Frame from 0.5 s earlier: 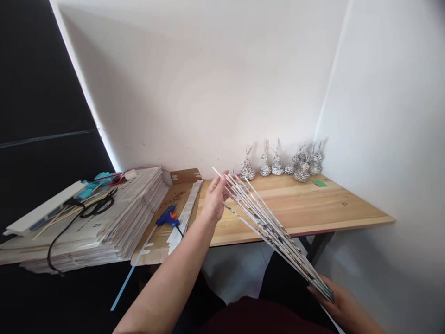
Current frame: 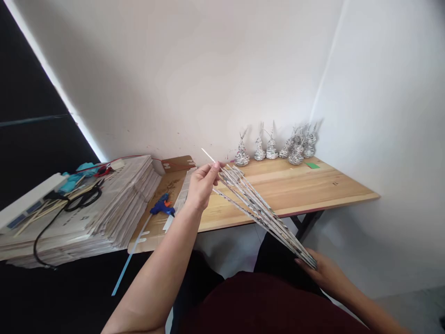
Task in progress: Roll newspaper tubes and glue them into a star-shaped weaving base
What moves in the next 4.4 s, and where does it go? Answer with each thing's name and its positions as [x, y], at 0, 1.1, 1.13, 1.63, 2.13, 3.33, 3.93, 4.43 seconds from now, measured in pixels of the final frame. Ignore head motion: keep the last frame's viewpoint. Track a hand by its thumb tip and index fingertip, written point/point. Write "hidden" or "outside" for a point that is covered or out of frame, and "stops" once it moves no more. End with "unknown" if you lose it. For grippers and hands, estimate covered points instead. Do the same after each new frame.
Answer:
large bundle of newspaper tubes: [266, 215] [271, 208] [272, 209] [265, 211] [268, 207] [266, 209] stops
single newspaper tube with a loose end: [243, 196] [218, 210] [216, 208] [209, 193] [206, 191] [217, 196] [223, 194] [219, 195]
left hand: [220, 164]/[225, 166] [201, 180]/[207, 181] [200, 179]/[206, 180] [213, 161]/[213, 164] [208, 162]/[208, 162] [225, 175]/[224, 175] [240, 183]/[240, 182] [233, 182]/[230, 185]
right hand: [297, 258]/[298, 259] [287, 262]/[292, 263] [288, 262]/[292, 262] [293, 255]/[290, 249] [298, 247]/[299, 246] [294, 248]/[294, 247] stops

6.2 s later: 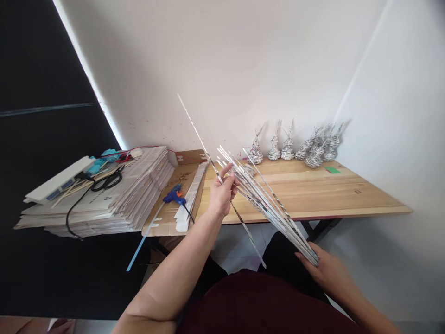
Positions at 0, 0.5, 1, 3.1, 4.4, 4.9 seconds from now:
large bundle of newspaper tubes: [271, 209] [268, 208] [260, 206] [262, 202] [332, 175] [439, 189]
single newspaper tube with a loose end: [224, 187] [226, 188] [220, 187] [243, 206] [215, 200] [218, 203]
small bunch of three newspaper tubes: hidden hidden hidden [237, 195] [217, 192] [220, 195]
left hand: [238, 172]/[234, 165] [244, 176]/[240, 184] [237, 177]/[234, 170] [258, 191]/[251, 194] [215, 184]/[220, 185] [220, 188]/[224, 188]
right hand: [299, 251]/[300, 252] [297, 249]/[299, 252] [292, 247]/[296, 251] [290, 236]/[291, 234] [352, 202]/[358, 208] [329, 160]/[323, 162]

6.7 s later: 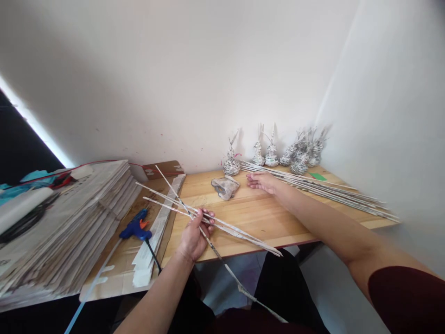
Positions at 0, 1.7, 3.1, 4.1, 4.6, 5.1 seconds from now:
single newspaper tube with a loose end: [202, 230] [211, 201] [202, 195] [205, 194] [204, 194] [205, 188]
small bunch of three newspaper tubes: [203, 218] [214, 188] [198, 191] [194, 192] [191, 191] [207, 202]
left hand: [204, 209]/[206, 212] [209, 177]/[212, 177] [186, 178]/[190, 177] [177, 181]/[186, 178] [173, 178]/[185, 177] [209, 179]/[207, 177]

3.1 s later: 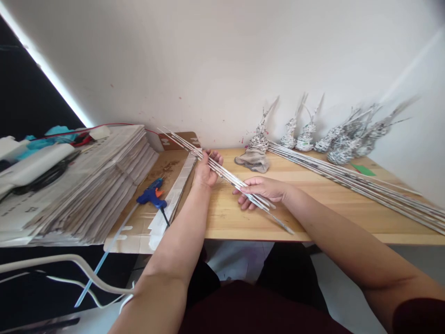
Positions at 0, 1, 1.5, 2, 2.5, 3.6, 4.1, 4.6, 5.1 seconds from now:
single newspaper tube with a loose end: [221, 173] [224, 173] [224, 172] [226, 165] [215, 159] [213, 159] [218, 156] [219, 157] [222, 158]
small bunch of three newspaper tubes: [217, 168] [212, 168] [209, 167] [226, 182] [226, 183] [228, 184] stops
left hand: [204, 152]/[209, 152] [195, 154]/[204, 152] [191, 150]/[203, 151] [232, 156]/[228, 154] [244, 168]/[238, 161] [252, 171]/[247, 173] [249, 169]/[246, 171] [248, 167]/[243, 173] [249, 167]/[241, 173]
right hand: [240, 190]/[236, 194] [249, 185]/[242, 187] [257, 180]/[253, 188] [249, 181]/[252, 185] [251, 177]/[248, 174] [250, 176]/[251, 179] [249, 175]/[251, 176] [249, 178]/[248, 174] [250, 179]/[252, 180]

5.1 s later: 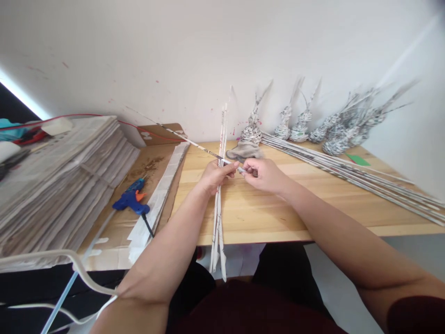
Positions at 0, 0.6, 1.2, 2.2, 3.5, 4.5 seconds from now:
single newspaper tube with a loose end: [211, 153] [198, 137] [198, 140] [197, 141] [207, 142] [202, 132]
left hand: [241, 162]/[233, 169] [243, 162]/[233, 165] [241, 162]/[235, 165] [242, 169]/[236, 161] [224, 145]/[228, 161] [241, 166]/[235, 169]

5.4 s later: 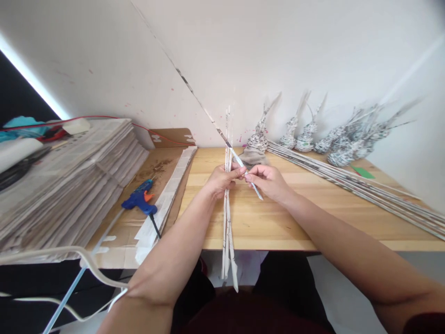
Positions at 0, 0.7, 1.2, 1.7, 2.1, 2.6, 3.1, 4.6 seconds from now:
single newspaper tube with a loose end: [212, 121] [223, 117] [110, 165] [23, 187] [27, 262] hidden outside [26, 264]
small bunch of three newspaper tubes: [227, 192] [213, 207] [98, 268] [4, 316] outside hidden outside outside
blue hot glue gun: [138, 199] [138, 199] [138, 199] [171, 168] [207, 184] [233, 194] [286, 193] [182, 241]
left hand: [248, 169]/[244, 173] [231, 174]/[231, 177] [112, 237]/[131, 225] [22, 299]/[78, 241] unknown

